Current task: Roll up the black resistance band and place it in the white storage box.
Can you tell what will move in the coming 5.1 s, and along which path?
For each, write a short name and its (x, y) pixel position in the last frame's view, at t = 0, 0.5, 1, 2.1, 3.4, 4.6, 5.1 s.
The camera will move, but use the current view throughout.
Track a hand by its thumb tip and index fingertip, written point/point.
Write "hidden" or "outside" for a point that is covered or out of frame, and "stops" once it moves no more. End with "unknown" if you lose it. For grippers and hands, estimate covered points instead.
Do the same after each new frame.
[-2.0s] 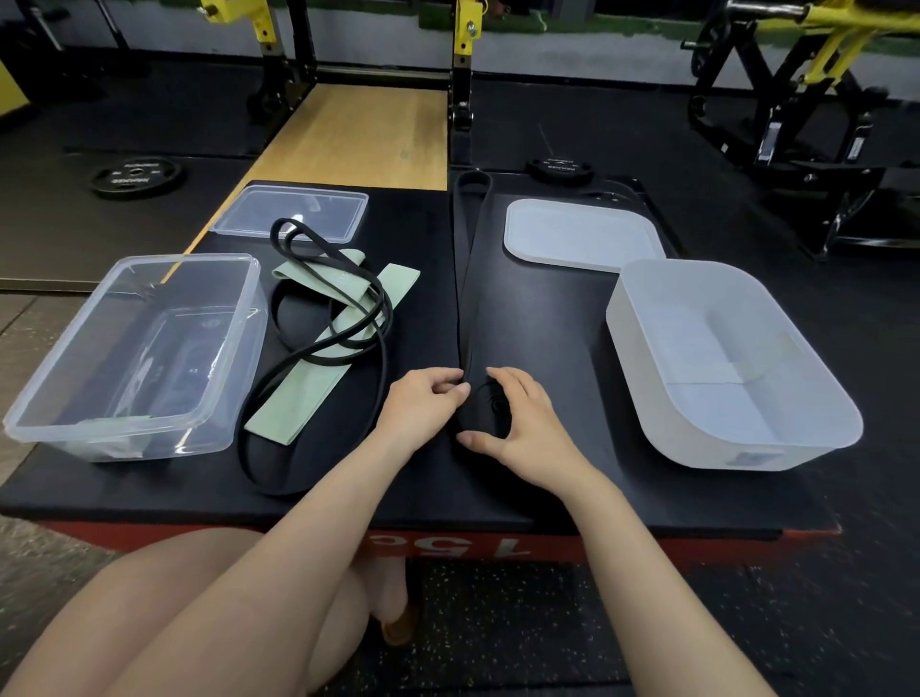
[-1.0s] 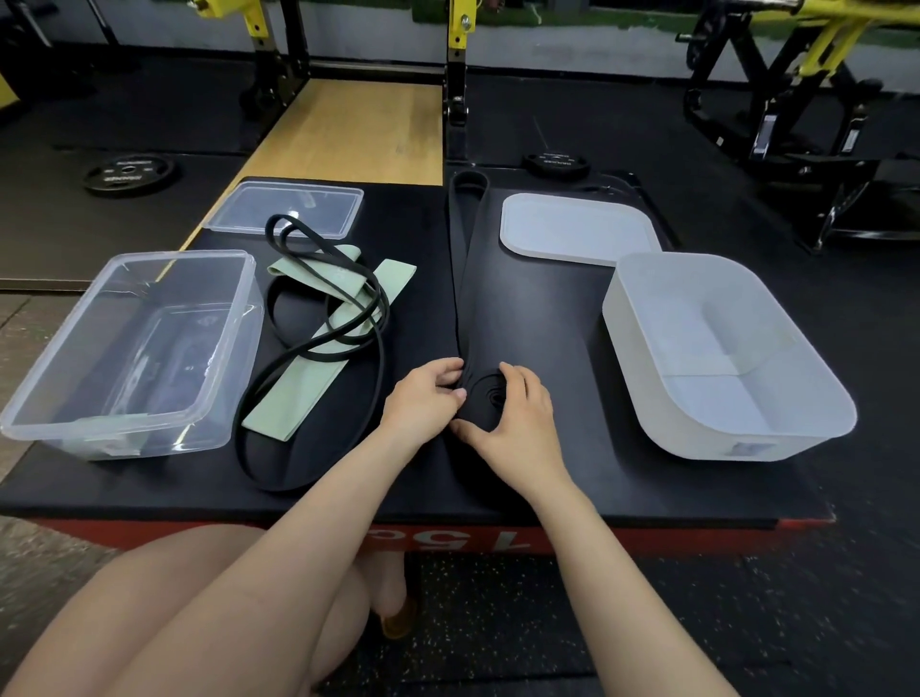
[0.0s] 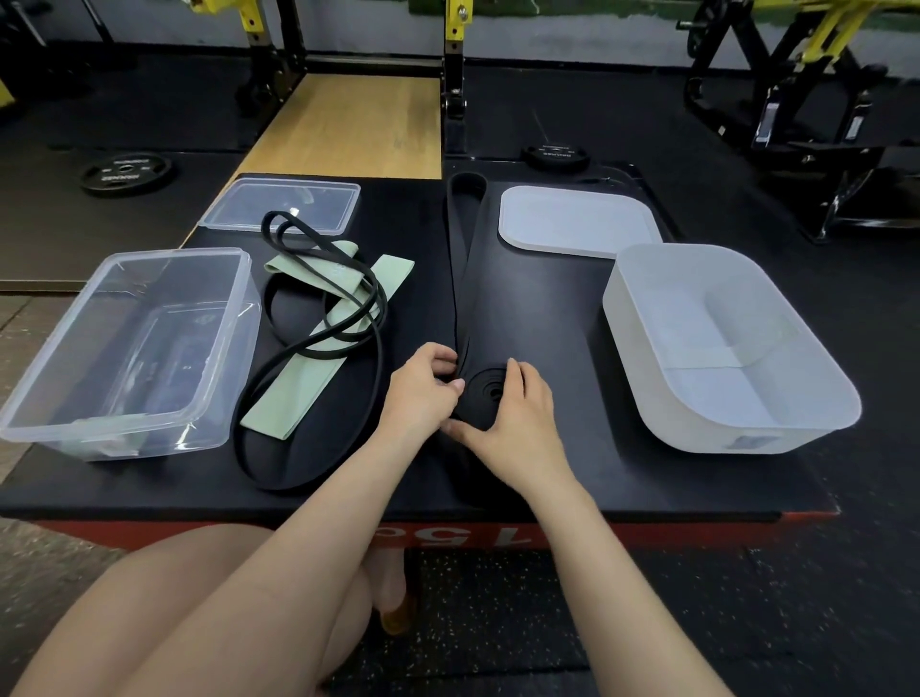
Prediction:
left hand: (458, 378)/(456, 357) (460, 370)/(463, 379) (460, 382)/(448, 378) (462, 383)/(456, 369) (460, 383)/(454, 373) (459, 376)/(453, 371) (458, 380)/(453, 349)
right hand: (441, 419)/(512, 349) (463, 432)/(488, 347) (469, 442)/(484, 345) (462, 438)/(471, 353) (467, 446)/(478, 343) (472, 446)/(470, 350) (438, 409)/(505, 341)

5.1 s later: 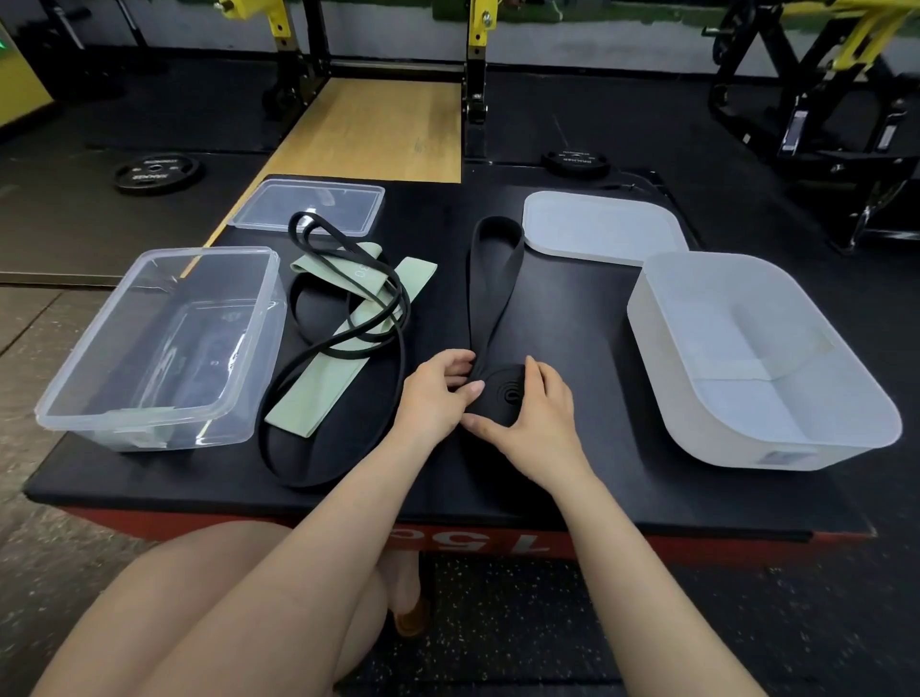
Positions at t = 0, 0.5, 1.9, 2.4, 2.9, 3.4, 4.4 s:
left hand: (480, 384)/(475, 353) (464, 370)/(480, 361) (475, 380)/(458, 335) (475, 383)/(463, 345) (472, 390)/(480, 360) (474, 380)/(471, 365) (468, 373)/(474, 347)
right hand: (460, 412)/(528, 346) (478, 434)/(507, 352) (466, 347)/(465, 316) (474, 405)/(527, 351) (471, 436)/(511, 349) (486, 457)/(490, 355) (476, 443)/(496, 345)

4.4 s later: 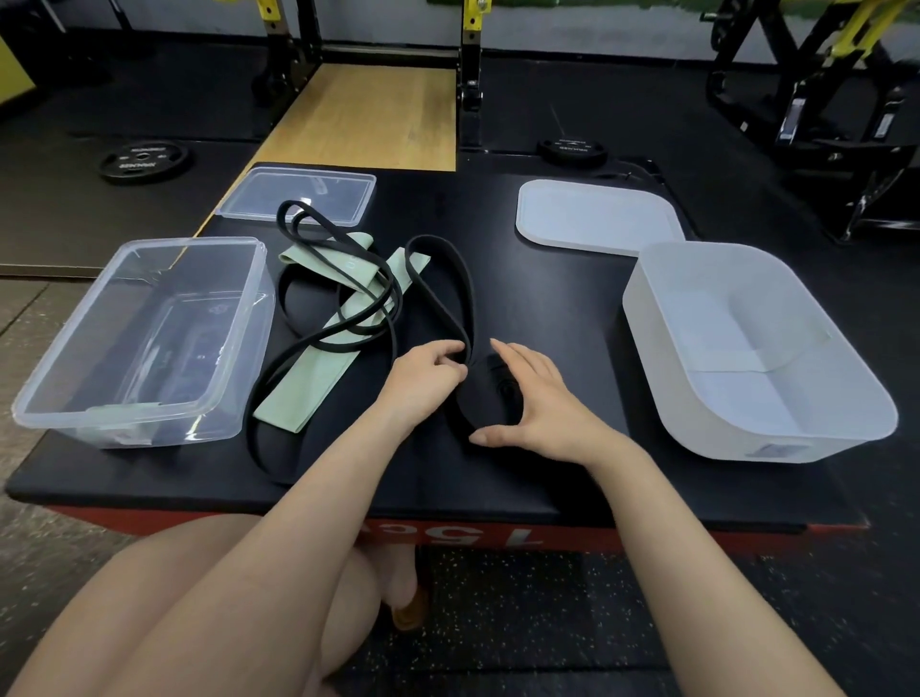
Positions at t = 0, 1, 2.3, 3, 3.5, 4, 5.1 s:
left hand: (461, 365)/(467, 338) (455, 378)/(478, 339) (470, 363)/(476, 347) (471, 373)/(454, 358) (468, 377)/(471, 340) (462, 366)/(463, 371) (464, 371)/(469, 341)
right hand: (469, 437)/(490, 336) (456, 421)/(515, 335) (450, 413)/(513, 334) (464, 446)/(483, 337) (448, 405)/(527, 339) (475, 439)/(490, 343) (455, 427)/(504, 339)

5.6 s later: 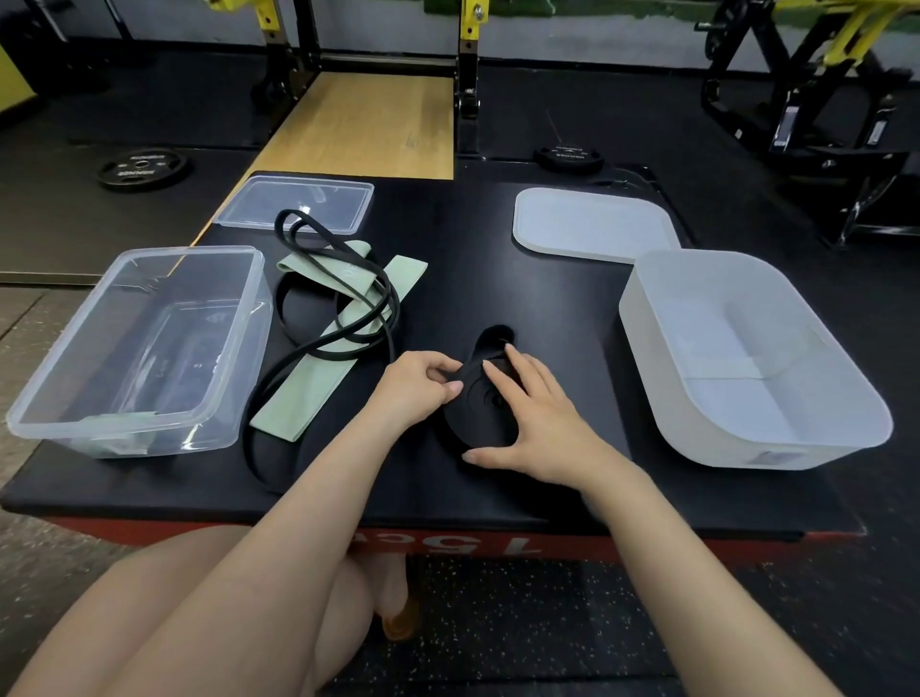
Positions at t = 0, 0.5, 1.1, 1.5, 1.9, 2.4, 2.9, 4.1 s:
wide black resistance band: (482, 400) (483, 393) (485, 400) (493, 400) (491, 400) (496, 402) (512, 391) (728, 307)
left hand: (460, 383)/(463, 367) (460, 382)/(464, 349) (465, 389)/(457, 366) (464, 389)/(465, 356) (463, 391)/(466, 358) (463, 383)/(454, 359) (494, 444)/(486, 343) (701, 334)/(699, 300)
right hand: (462, 452)/(486, 353) (444, 419)/(515, 352) (465, 449)/(487, 357) (485, 353)/(480, 335) (489, 389)/(497, 344) (504, 463)/(516, 344) (498, 461)/(533, 340) (702, 352)/(734, 311)

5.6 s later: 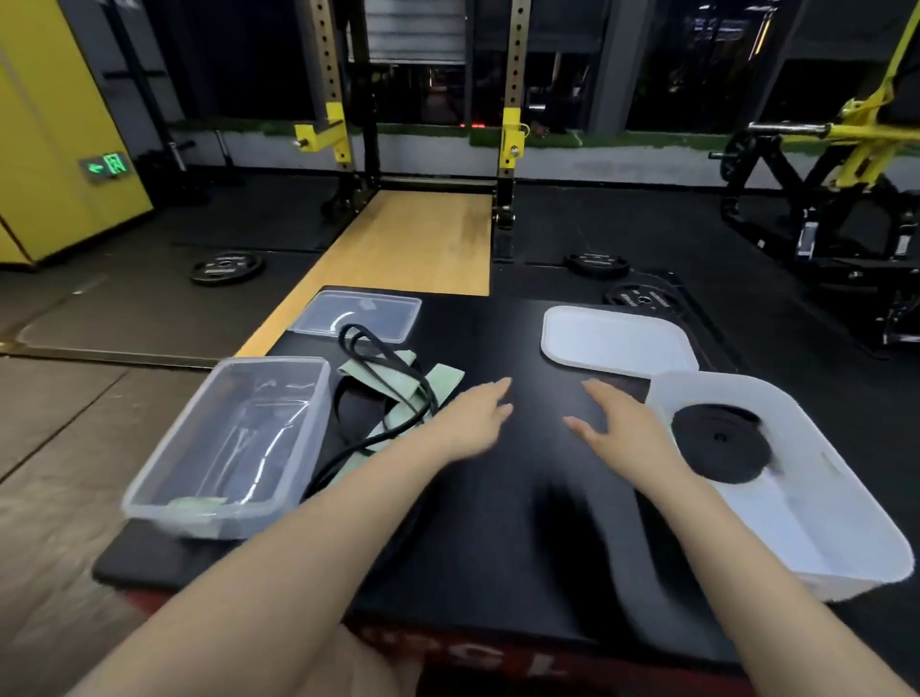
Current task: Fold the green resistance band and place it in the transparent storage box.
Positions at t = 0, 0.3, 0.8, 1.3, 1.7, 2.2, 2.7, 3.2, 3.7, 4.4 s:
green 30 lb resistance band: (398, 421) (398, 421) (390, 438) (390, 439) (398, 426) (374, 386) (384, 368) (469, 393) (526, 490) (511, 467)
left hand: (510, 401)/(508, 371) (352, 474)/(362, 437) (307, 511)/(325, 504) (311, 503)/(337, 500) (336, 462)/(345, 459) (328, 349)/(332, 336) (336, 255)/(343, 237) (407, 223)/(406, 205) (505, 327)/(510, 316) (486, 367)/(488, 355)
right hand: (565, 416)/(582, 375) (421, 473)/(417, 439) (358, 530)/(344, 508) (354, 520)/(346, 510) (366, 481)/(365, 472) (383, 355)/(372, 350) (405, 273)/(399, 261) (510, 242)/(508, 232) (586, 348)/(578, 348) (531, 371)/(523, 369)

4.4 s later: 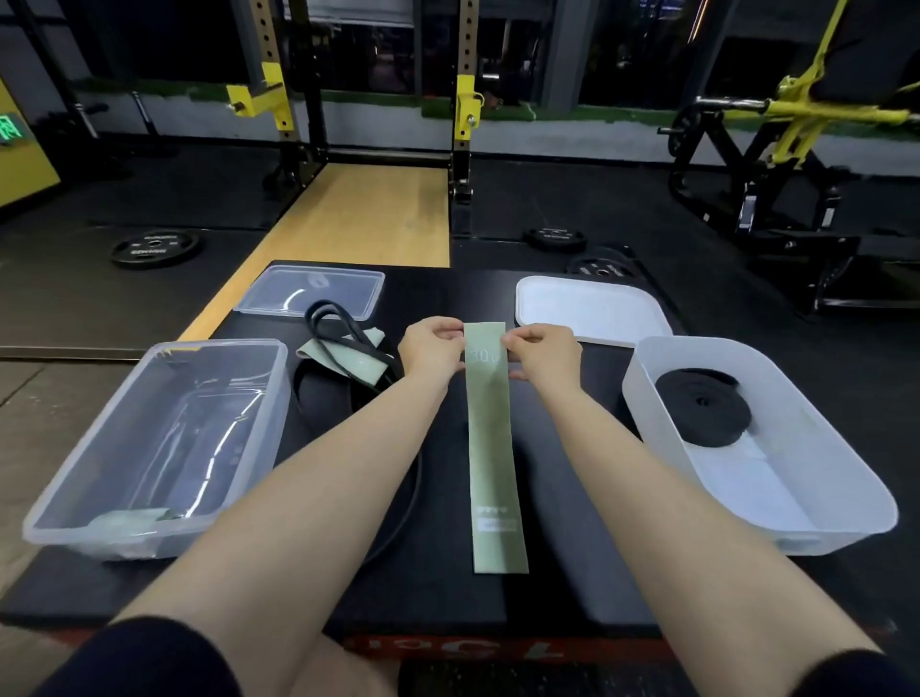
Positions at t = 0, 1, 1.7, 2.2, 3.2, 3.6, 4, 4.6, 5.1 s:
green 30 lb resistance band: (492, 446) (491, 458) (494, 466) (494, 470) (494, 468) (493, 464) (493, 463) (493, 457) (496, 469)
left hand: (462, 341)/(464, 327) (463, 456)/(469, 408) (484, 537)/(494, 485) (495, 578)/(493, 566) (498, 558)/(487, 563) (494, 542)/(491, 537) (500, 542)/(486, 550) (503, 540)/(489, 527) (504, 549)/(490, 558)
right hand: (511, 342)/(503, 341) (513, 444)/(502, 419) (515, 522)/(504, 493) (520, 545)/(510, 524) (517, 549)/(520, 549) (520, 552)/(520, 551) (520, 544)/(521, 537) (517, 525)/(517, 528) (518, 555)/(520, 552)

